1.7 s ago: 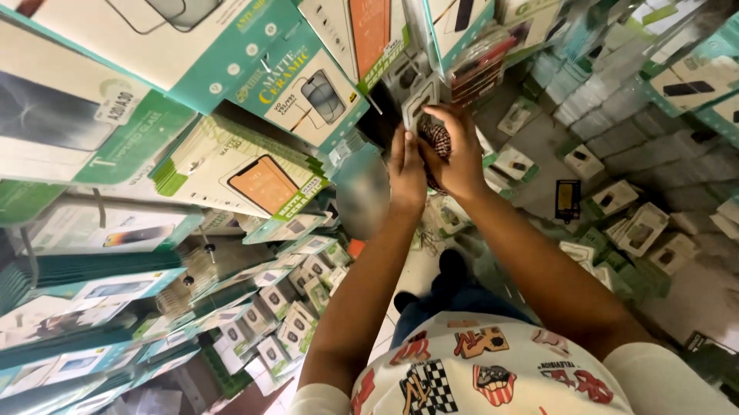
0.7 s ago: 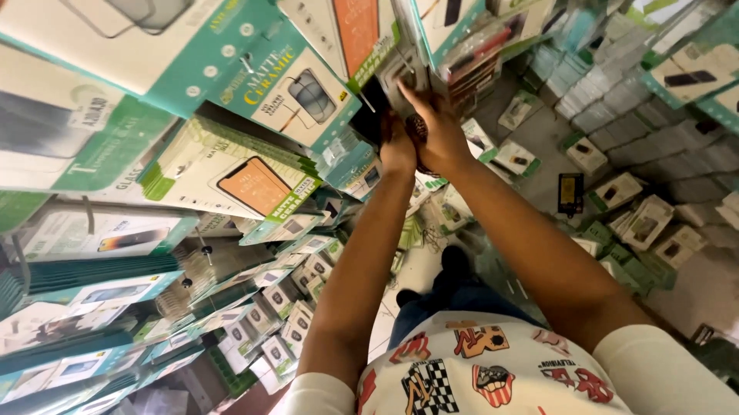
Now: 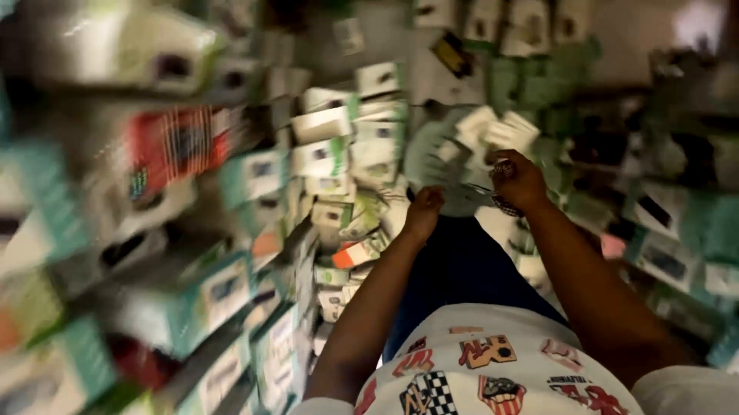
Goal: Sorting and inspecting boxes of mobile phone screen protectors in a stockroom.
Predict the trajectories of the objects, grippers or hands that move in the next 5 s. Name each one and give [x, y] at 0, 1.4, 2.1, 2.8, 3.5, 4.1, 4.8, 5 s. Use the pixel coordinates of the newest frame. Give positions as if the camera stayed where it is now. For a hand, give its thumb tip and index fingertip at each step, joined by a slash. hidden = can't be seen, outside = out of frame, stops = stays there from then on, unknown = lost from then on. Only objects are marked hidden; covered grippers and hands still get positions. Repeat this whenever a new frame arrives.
red and white checkered cloth: [502, 184] [445, 187] [264, 297] [237, 340] outside [253, 302] [220, 315] [283, 292]
white screen protector packet: hidden [426, 198] [307, 276] [247, 316] [207, 335] [294, 275] [308, 275] [312, 253]
left hand: [442, 195]/[440, 188] [417, 165]/[442, 170] [223, 300]/[294, 261] [220, 375]/[200, 343] outside/[226, 344] [279, 332]/[280, 271] [315, 288]/[297, 276] [324, 287]/[303, 263]
right hand: [491, 181]/[489, 160] [436, 191]/[446, 163] [276, 295]/[211, 307] [234, 373]/[193, 326] outside [209, 313]/[219, 292] [187, 326]/[191, 295] [213, 257]/[253, 267]

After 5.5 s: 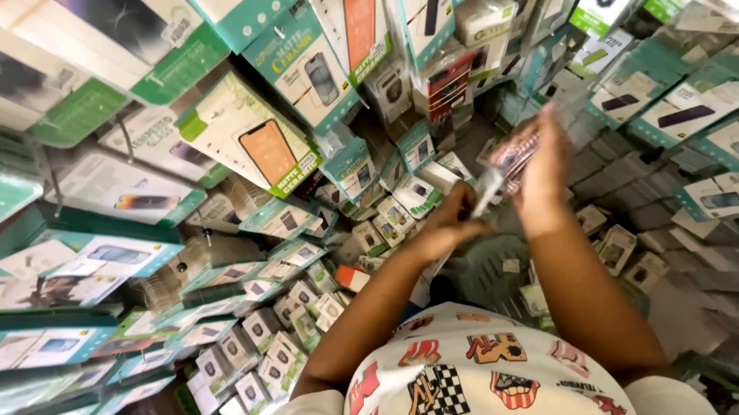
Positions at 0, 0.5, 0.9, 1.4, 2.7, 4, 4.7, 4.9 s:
red and white checkered cloth: [516, 159] [424, 184] [416, 179] [437, 168] [443, 190] [536, 310] [521, 157] [462, 185]
white screen protector packet: [483, 202] [411, 175] [406, 175] [410, 147] [390, 87] stops
white screen protector packet: hidden hidden hidden hidden hidden [535, 266] [499, 163] [452, 137]
left hand: [485, 219]/[476, 201] [427, 195]/[433, 182] [429, 198]/[430, 192] [414, 162]/[404, 153] [430, 176]/[420, 172] [545, 286]/[523, 280] [477, 141]/[511, 163] [427, 135]/[467, 149]
right hand: [552, 104]/[525, 139] [421, 172]/[411, 167] [413, 167]/[406, 164] [423, 165]/[411, 145] [438, 193]/[430, 172] [536, 304]/[534, 305] [500, 179]/[502, 145] [453, 187]/[444, 148]

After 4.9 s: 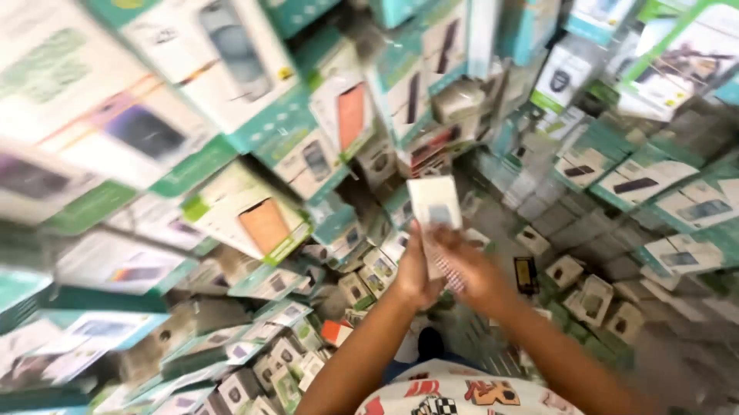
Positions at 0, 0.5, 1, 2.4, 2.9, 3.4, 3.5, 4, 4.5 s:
red and white checkered cloth: [448, 267] [407, 241] [458, 230] [475, 238] [475, 228] [458, 234] [472, 226] [495, 237] [442, 264]
white screen protector packet: [436, 219] [411, 240] [420, 234] [454, 262] [445, 264] [451, 271] [451, 256] [418, 255] [422, 253]
left hand: [414, 217]/[451, 230] [398, 235]/[435, 240] [415, 238]/[427, 236] [435, 279]/[451, 257] [440, 278]/[441, 257] [451, 288]/[457, 255] [452, 294]/[456, 264] [416, 256]/[418, 246] [435, 261]/[435, 260]
right hand: [440, 268]/[430, 233] [400, 241]/[395, 197] [425, 245]/[434, 213] [470, 209]/[462, 224] [478, 208]/[472, 199] [443, 214]/[442, 219] [453, 204]/[455, 224] [477, 229]/[488, 210] [432, 244]/[424, 241]

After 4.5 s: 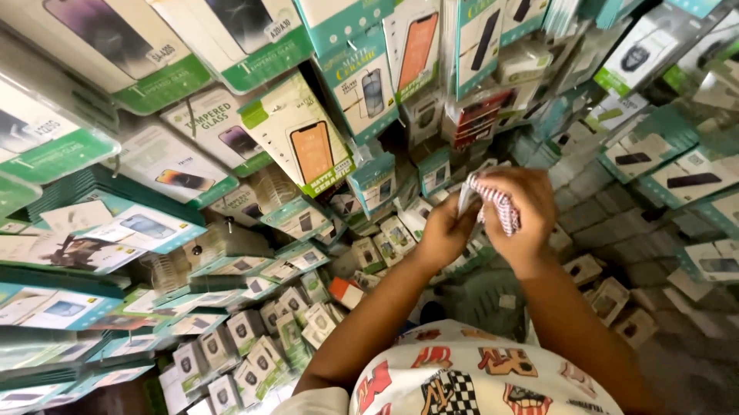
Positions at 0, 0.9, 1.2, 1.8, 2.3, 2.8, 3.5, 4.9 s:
red and white checkered cloth: [497, 205] [458, 177] [457, 152] [440, 176] [502, 272] [551, 348] [518, 339] [416, 277]
white screen protector packet: [469, 202] [439, 148] [441, 120] [427, 110] stops
white screen protector packet: hidden hidden hidden hidden [533, 320] [535, 315] [487, 298] [425, 234]
left hand: [483, 209]/[482, 209] [438, 169]/[440, 163] [439, 145]/[441, 136] [426, 164]/[416, 169] [475, 302]/[472, 298] [527, 335]/[512, 313] [504, 274]/[500, 293] [394, 242]/[432, 220]
right hand: [489, 186]/[483, 180] [439, 172]/[447, 156] [437, 150]/[445, 125] [435, 174]/[430, 158] [513, 346]/[521, 341] [546, 347]/[556, 341] [513, 323]/[516, 314] [383, 269]/[421, 232]

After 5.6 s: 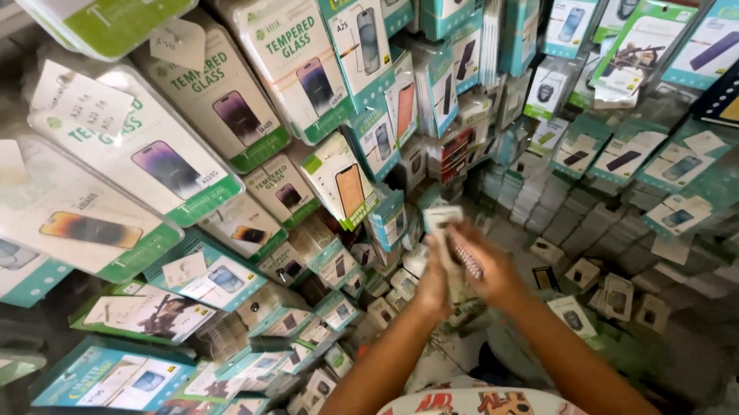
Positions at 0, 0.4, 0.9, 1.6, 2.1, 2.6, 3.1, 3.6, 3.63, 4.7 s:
red and white checkered cloth: [465, 256] [498, 216] [503, 195] [521, 172] [486, 189] [497, 185] [505, 168] [476, 190] [474, 193] [444, 170]
white screen protector packet: [447, 244] [479, 246] [476, 211] [457, 237] [472, 222] [476, 230] [442, 222] [448, 214] [447, 214] [423, 165]
left hand: [423, 222]/[464, 231] [470, 222]/[477, 233] [485, 199]/[480, 205] [455, 218]/[460, 227] [486, 224]/[479, 211] [486, 229]/[485, 219] [445, 215]/[423, 207] [454, 224]/[453, 211] [455, 224]/[452, 209] [422, 176]/[425, 175]
right hand: [454, 267]/[444, 230] [486, 203]/[478, 184] [483, 182]/[480, 183] [530, 143]/[530, 145] [469, 179]/[472, 178] [473, 171]/[481, 189] [497, 164]/[507, 150] [467, 178]/[464, 179] [465, 182]/[461, 183] [432, 172]/[427, 154]

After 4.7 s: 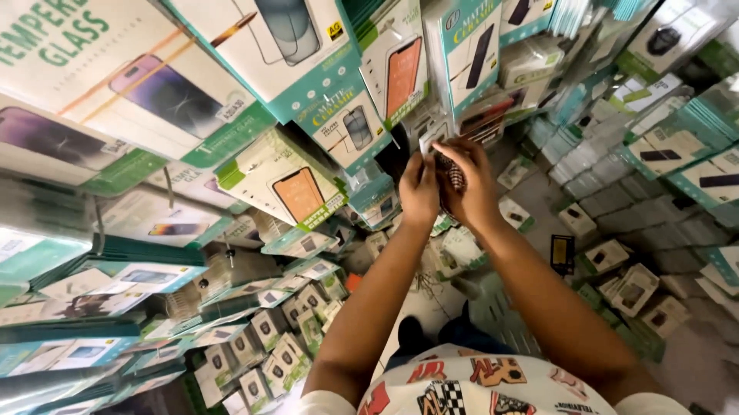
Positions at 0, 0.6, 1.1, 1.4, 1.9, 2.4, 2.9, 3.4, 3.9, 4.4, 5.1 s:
red and white checkered cloth: [449, 171] [438, 160] hidden hidden hidden hidden hidden [535, 363] [560, 353] [458, 379] outside
white screen protector packet: [431, 144] [420, 134] [412, 133] [409, 133] [409, 133] hidden hidden hidden hidden hidden hidden
stack of white and green screen protector packets: hidden hidden hidden [555, 322] [555, 322] [555, 319] [542, 316] [527, 325] [474, 311] [412, 325] [524, 347]
left hand: [427, 159]/[432, 154] [415, 144]/[403, 145] [400, 179]/[392, 168] [415, 219]/[409, 202] [516, 322]/[508, 315] [558, 325]/[531, 315] [553, 320]/[534, 311] [540, 326]/[515, 313] [467, 321]/[478, 305] [396, 347]/[409, 320] [510, 376]/[520, 328]
right hand: [434, 168]/[432, 144] [417, 158]/[419, 128] [429, 155]/[421, 139] [461, 237]/[463, 214] [585, 351]/[598, 348] [564, 341]/[564, 352] [548, 340]/[554, 338] [528, 347]/[537, 348] [544, 352]/[545, 326] [439, 359]/[439, 329] [566, 392]/[581, 369]

